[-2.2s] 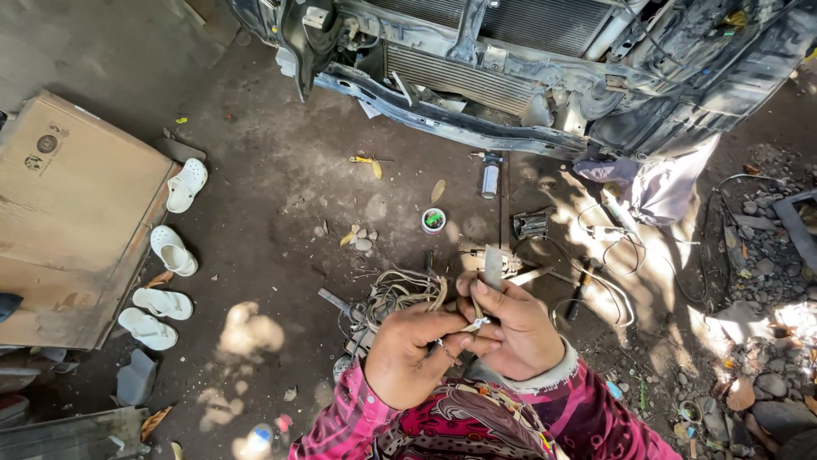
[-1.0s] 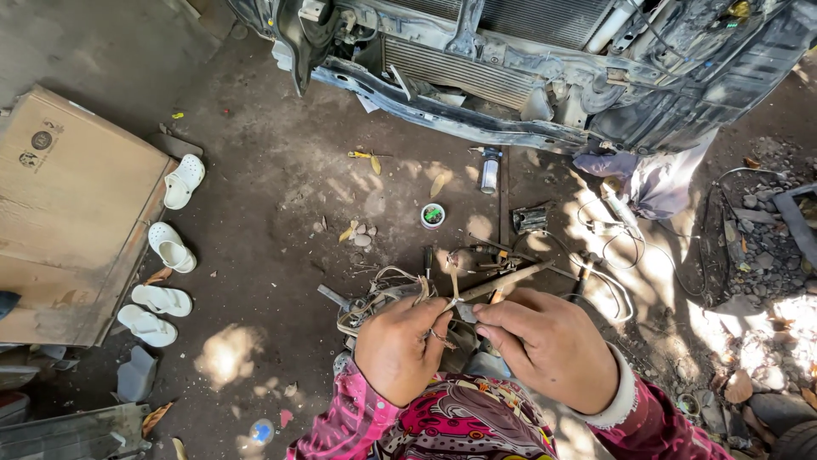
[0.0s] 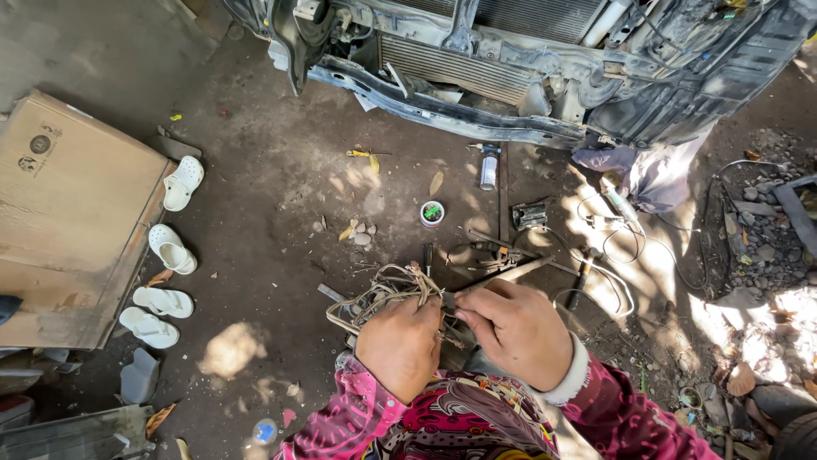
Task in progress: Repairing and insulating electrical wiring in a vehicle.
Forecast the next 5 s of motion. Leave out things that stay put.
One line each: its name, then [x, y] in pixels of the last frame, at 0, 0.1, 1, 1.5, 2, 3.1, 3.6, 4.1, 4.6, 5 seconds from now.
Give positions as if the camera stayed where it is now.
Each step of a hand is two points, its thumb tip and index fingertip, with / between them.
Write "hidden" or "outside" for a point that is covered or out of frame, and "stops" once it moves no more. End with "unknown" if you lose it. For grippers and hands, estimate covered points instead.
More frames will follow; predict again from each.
beige electrical cable: [428, 293] [437, 304] [467, 341] [473, 339] [400, 332] [446, 315] [447, 311] [458, 336] [466, 336] [458, 340]
flat metal knife blade: [452, 302] [452, 288] [514, 336] [530, 317] [602, 283] [457, 328] [452, 317] [532, 284] [500, 290] [483, 301]
left hand: [434, 334]/[441, 309] [437, 334]/[446, 315] [462, 357]/[466, 350] [465, 354]/[467, 350] [392, 344]/[400, 332] [440, 331]/[446, 308] [447, 332]/[453, 314] [455, 348]/[461, 335] [460, 348]/[460, 339] [457, 351]/[452, 349]
right hand: [463, 312]/[463, 300] [464, 305]/[461, 292] [483, 343]/[499, 348] [501, 330]/[501, 333] [583, 282]/[581, 271] [473, 339]/[478, 315] [463, 334]/[473, 322] [536, 287]/[522, 257] [485, 304]/[471, 317] [495, 304]/[474, 315]

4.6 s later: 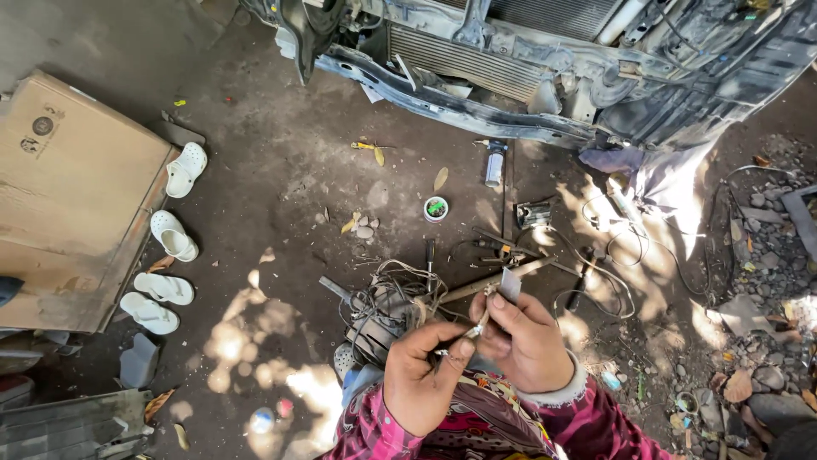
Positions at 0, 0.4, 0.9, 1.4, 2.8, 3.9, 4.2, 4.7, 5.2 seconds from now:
beige electrical cable: [474, 332] [466, 336] [456, 323] [453, 314] [453, 335] [451, 324] [452, 338] [444, 324] [453, 298]
flat metal knife blade: [509, 286] [491, 297] [481, 324] [476, 317] [501, 338] [483, 312] [500, 330] [500, 330] [479, 291]
left hand: [468, 344]/[468, 336] [465, 347]/[460, 346] [452, 336]/[448, 327] [451, 325]/[446, 320] [445, 345]/[445, 334] [446, 340]/[449, 321] [439, 349]/[442, 335] [443, 327]/[444, 331] [451, 310]/[454, 292]
right hand: [494, 301]/[478, 313] [503, 301]/[481, 311] [500, 342]/[484, 310] [494, 335]/[490, 307] [495, 327]/[486, 310] [466, 312]/[465, 304] [478, 334]/[466, 316] [470, 338]/[489, 333] [458, 301]/[461, 289]

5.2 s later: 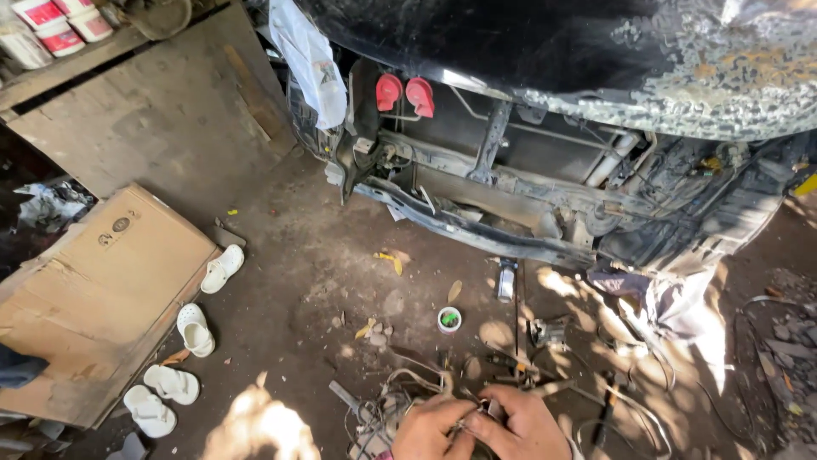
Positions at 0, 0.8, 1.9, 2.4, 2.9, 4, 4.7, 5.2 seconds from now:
beige electrical cable: [470, 414] [455, 429] [449, 421] [453, 419] [461, 442] [481, 439] [478, 430] [461, 420]
flat metal knife blade: [494, 410] [477, 442] [487, 440] [478, 447] [486, 425] [531, 390] stops
left hand: [467, 425]/[470, 407] [460, 440]/[458, 434] outside/[461, 447] outside/[460, 436] [450, 444]/[449, 435] [475, 448]/[478, 447] [472, 440]/[478, 425] [457, 433]/[465, 418]
right hand: [474, 418]/[478, 407] [477, 447]/[472, 428] [476, 453]/[476, 440] [479, 454]/[481, 427] [491, 406]/[479, 408] [506, 392]/[484, 387] [509, 393]/[500, 389] [531, 404]/[518, 396]

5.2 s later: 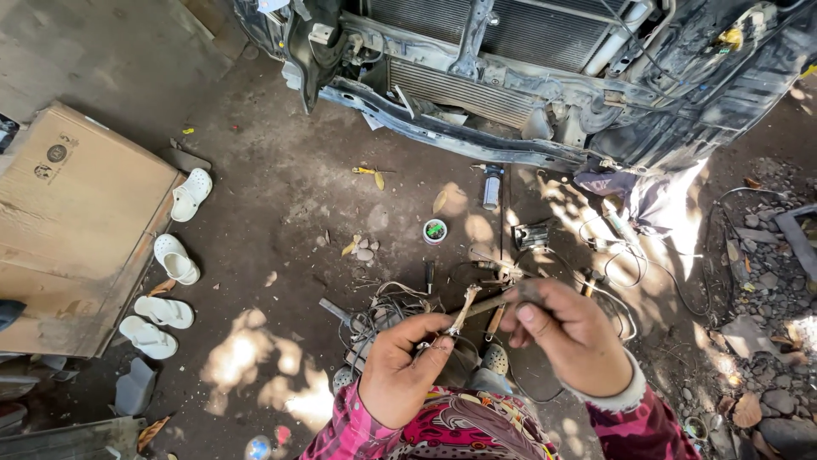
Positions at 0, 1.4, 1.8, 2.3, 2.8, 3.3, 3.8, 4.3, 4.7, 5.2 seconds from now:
beige electrical cable: [452, 331] [456, 321] [465, 359] [452, 336] [442, 327] [441, 330] [434, 321] [434, 331] [438, 334] [449, 352]
flat metal knife blade: [523, 295] [463, 322] [536, 234] [479, 305] [444, 331] [446, 321] [440, 310] [468, 285] [439, 321] [521, 230]
left hand: [448, 344]/[456, 328] [452, 341]/[458, 314] [447, 365]/[452, 339] [453, 351]/[461, 333] [443, 341]/[452, 315] [444, 340]/[457, 330] [439, 337]/[445, 313] [437, 350]/[441, 317] [444, 348]/[449, 321] [449, 379]/[449, 345]
right hand: [526, 310]/[511, 302] [467, 335]/[476, 314] [524, 261]/[525, 264] [464, 310]/[456, 305] [452, 343]/[461, 329] [453, 332]/[467, 317] [446, 318]/[462, 303] [486, 293]/[491, 299] [445, 335]/[464, 322] [521, 240]/[530, 254]

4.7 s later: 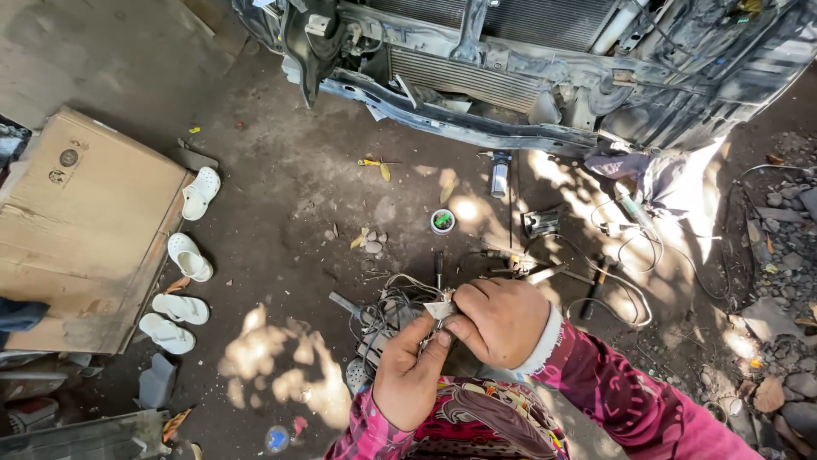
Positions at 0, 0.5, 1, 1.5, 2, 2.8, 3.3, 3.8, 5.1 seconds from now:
beige electrical cable: [442, 322] [453, 339] [449, 331] [452, 338] [456, 339] [429, 324] [446, 324] [443, 316] [454, 327]
flat metal knife blade: [442, 309] [524, 213] [456, 321] [518, 208] [498, 319] [465, 316] [484, 307] [466, 306] [521, 314]
left hand: [447, 336]/[453, 308] [454, 367]/[454, 333] [453, 346]/[458, 313] [453, 364]/[463, 341] [455, 350]/[454, 337] [454, 347]/[452, 331] [452, 351]/[454, 334] [447, 349]/[455, 325] [443, 326]/[441, 322]
right hand: [448, 323]/[467, 310] [525, 223]/[535, 237] [461, 334]/[478, 317] [519, 219]/[522, 233] [482, 338]/[479, 322] [472, 335]/[466, 330] [474, 335]/[470, 338] [472, 324]/[467, 315] [489, 331]/[479, 320]

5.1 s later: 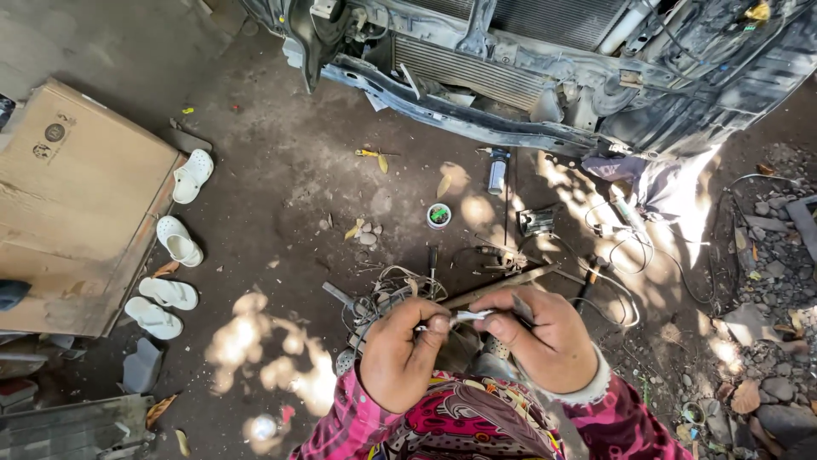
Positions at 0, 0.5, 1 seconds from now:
flat metal knife blade: [522, 308] [529, 299] [496, 323]
left hand: [442, 317]/[441, 313] [469, 328]/[470, 326] [464, 323]/[463, 328]
right hand: [490, 324]/[479, 312] [490, 320]/[483, 293] [480, 322]/[485, 305]

